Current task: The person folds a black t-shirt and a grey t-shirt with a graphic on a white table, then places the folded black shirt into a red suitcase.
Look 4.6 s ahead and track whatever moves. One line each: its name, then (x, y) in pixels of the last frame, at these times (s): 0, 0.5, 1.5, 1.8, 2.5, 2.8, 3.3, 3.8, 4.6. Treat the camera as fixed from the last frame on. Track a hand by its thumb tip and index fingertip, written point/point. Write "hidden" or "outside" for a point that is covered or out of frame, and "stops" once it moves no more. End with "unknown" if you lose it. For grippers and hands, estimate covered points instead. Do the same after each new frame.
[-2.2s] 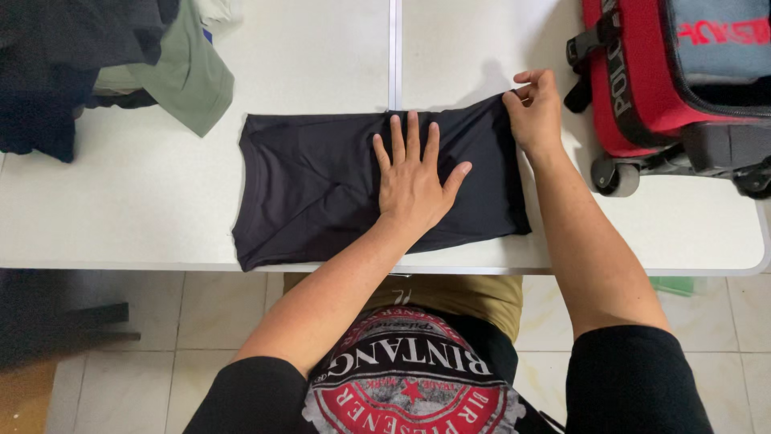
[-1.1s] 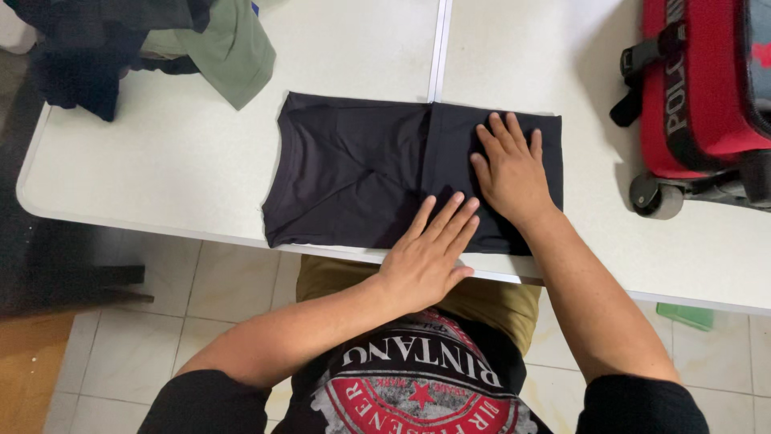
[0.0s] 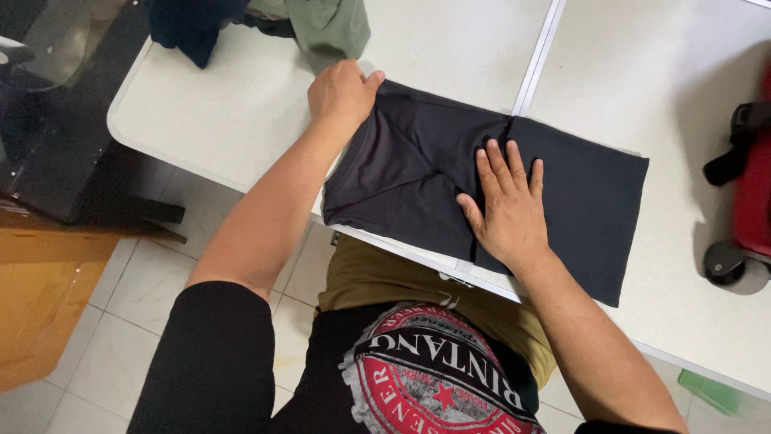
black t-shirt with Boston graphic: (476, 187) (477, 188) (484, 192) (483, 189) (490, 190) stops
left hand: (380, 75)/(359, 87) (373, 73)/(354, 72) (349, 209)/(321, 208) (397, 216)/(396, 202) (335, 210)/(336, 200) (339, 225)/(333, 207) (337, 214)/(335, 206) (322, 210)/(324, 207) (370, 190)/(356, 142)
right hand: (459, 198)/(482, 152) (457, 201)/(482, 154) (456, 202)/(481, 155) (457, 201)/(482, 154) (428, 228)/(421, 199) (420, 236)/(426, 187) (413, 253)/(427, 184) (414, 253)/(427, 184) (414, 255)/(417, 193)

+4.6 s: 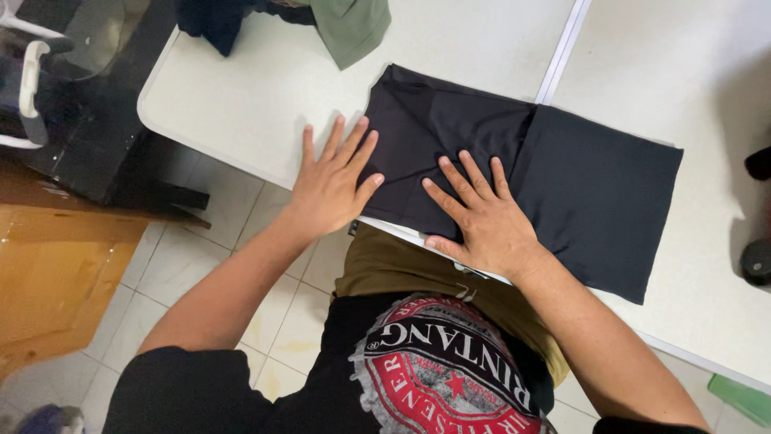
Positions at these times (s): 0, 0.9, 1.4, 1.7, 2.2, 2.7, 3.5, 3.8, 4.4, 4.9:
black t-shirt with Boston graphic: (508, 178) (512, 180) (500, 165) stops
left hand: (381, 178)/(366, 130) (422, 159)/(415, 113) (491, 161)/(483, 108) (511, 155)/(510, 119) (550, 101)/(532, 101) (556, 91)/(531, 78) (555, 98)/(541, 99) (547, 92)/(543, 83) (576, 142)/(587, 103) (573, 176)/(573, 127)
right hand: (424, 245)/(428, 181) (427, 244)/(432, 174) (555, 162)/(583, 123) stops

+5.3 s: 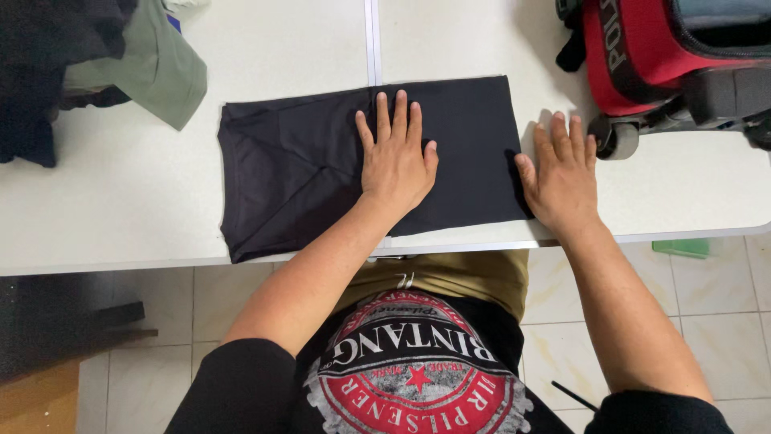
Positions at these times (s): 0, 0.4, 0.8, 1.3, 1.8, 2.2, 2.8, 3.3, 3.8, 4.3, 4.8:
black t-shirt with Boston graphic: (371, 164) (372, 166) (372, 163) (374, 166) (376, 165) (376, 163) (336, 164) (273, 185) (272, 191) (280, 180) (280, 189)
left hand: (432, 144)/(414, 102) (432, 110)/(403, 65) (417, 111)/(394, 71) (418, 113)/(391, 72) (415, 117)/(388, 74) (414, 120)/(389, 75) (376, 113)/(374, 76) (142, 177)/(162, 123) (142, 214)/(155, 175) (194, 199)/(173, 172) (244, 246)/(182, 215)
right hand: (515, 157)/(537, 122) (504, 150)/(528, 148) (508, 152)/(534, 147) (516, 137)/(508, 142) (528, 127)/(508, 114) (527, 120)/(504, 102) (432, 99)/(403, 65) (287, 111)/(275, 86) (221, 171)/(215, 140) (221, 193)/(226, 152) (311, 103)/(314, 91)

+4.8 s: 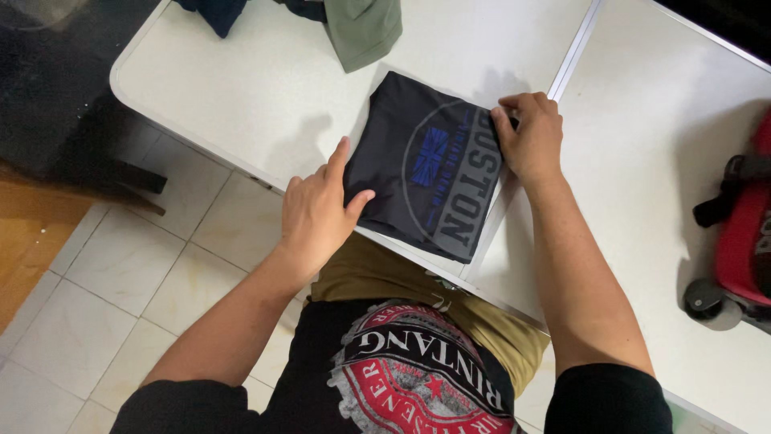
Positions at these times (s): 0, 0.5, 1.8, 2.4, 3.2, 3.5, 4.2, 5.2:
black t-shirt with Boston graphic: (428, 165) (430, 156) (464, 155) (458, 149) (457, 156) (456, 154) (468, 156) (552, 194)
left hand: (370, 195)/(344, 136) (380, 185)/(381, 143) (437, 135)/(418, 88) (446, 130)/(437, 84) (453, 138)/(438, 86) (456, 137)/(441, 87) (456, 192)/(443, 129) (614, 217)/(604, 187)
right hand: (496, 110)/(506, 102) (490, 117)/(504, 116) (472, 130)/(515, 94) (479, 123)/(518, 87) (497, 130)/(534, 101) (465, 149)/(488, 112) (528, 183)/(560, 159) (534, 229)/(579, 202)

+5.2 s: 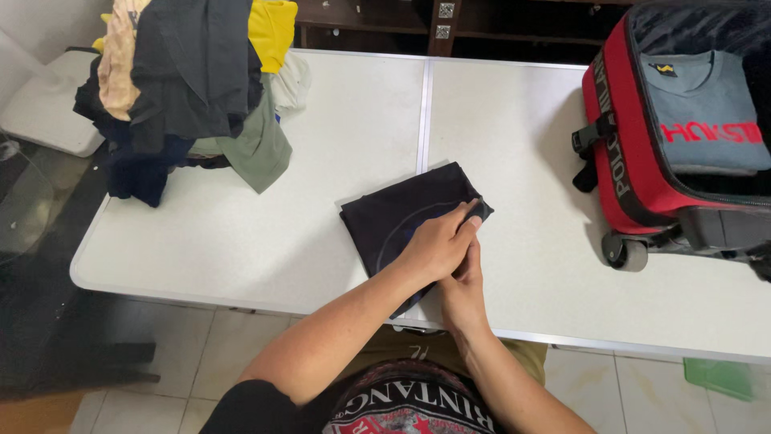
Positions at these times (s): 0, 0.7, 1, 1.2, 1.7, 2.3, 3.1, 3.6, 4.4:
black t-shirt with Boston graphic: (412, 229) (432, 246) (435, 242) (430, 237) (435, 229) (486, 93) (434, 204) (433, 210) (421, 206)
left hand: (476, 224)/(468, 205) (433, 210)/(425, 177) (420, 198)/(398, 175) (417, 190)/(405, 185) (417, 177)/(411, 180) (433, 74)/(426, 65) (361, 157)/(384, 152) (375, 156)/(366, 161) (455, 310)/(440, 254)
right hand: (434, 259)/(460, 223) (497, 250)/(479, 243) (500, 228)/(494, 227) (492, 217)/(490, 214) (490, 200)/(492, 197) (546, 99)/(551, 91) (386, 283)/(386, 245) (489, 181)/(500, 186) (422, 133)/(405, 144)

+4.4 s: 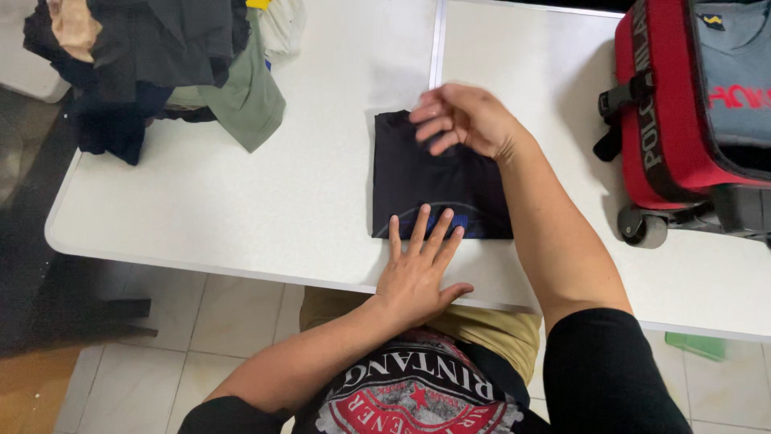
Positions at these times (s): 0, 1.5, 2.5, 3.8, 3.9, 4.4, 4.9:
left hand: (471, 290)/(458, 228) (469, 300)/(455, 232) (427, 190)/(405, 145) (440, 149)/(445, 126) (438, 146)/(444, 129) (439, 136)/(435, 130) (437, 144)/(424, 105)
right hand: (446, 87)/(423, 99) (516, 122)/(489, 123) (473, 188)/(499, 155) (458, 156)/(453, 138) (460, 153)/(457, 138) (467, 134)/(479, 128) (449, 145)/(483, 113)

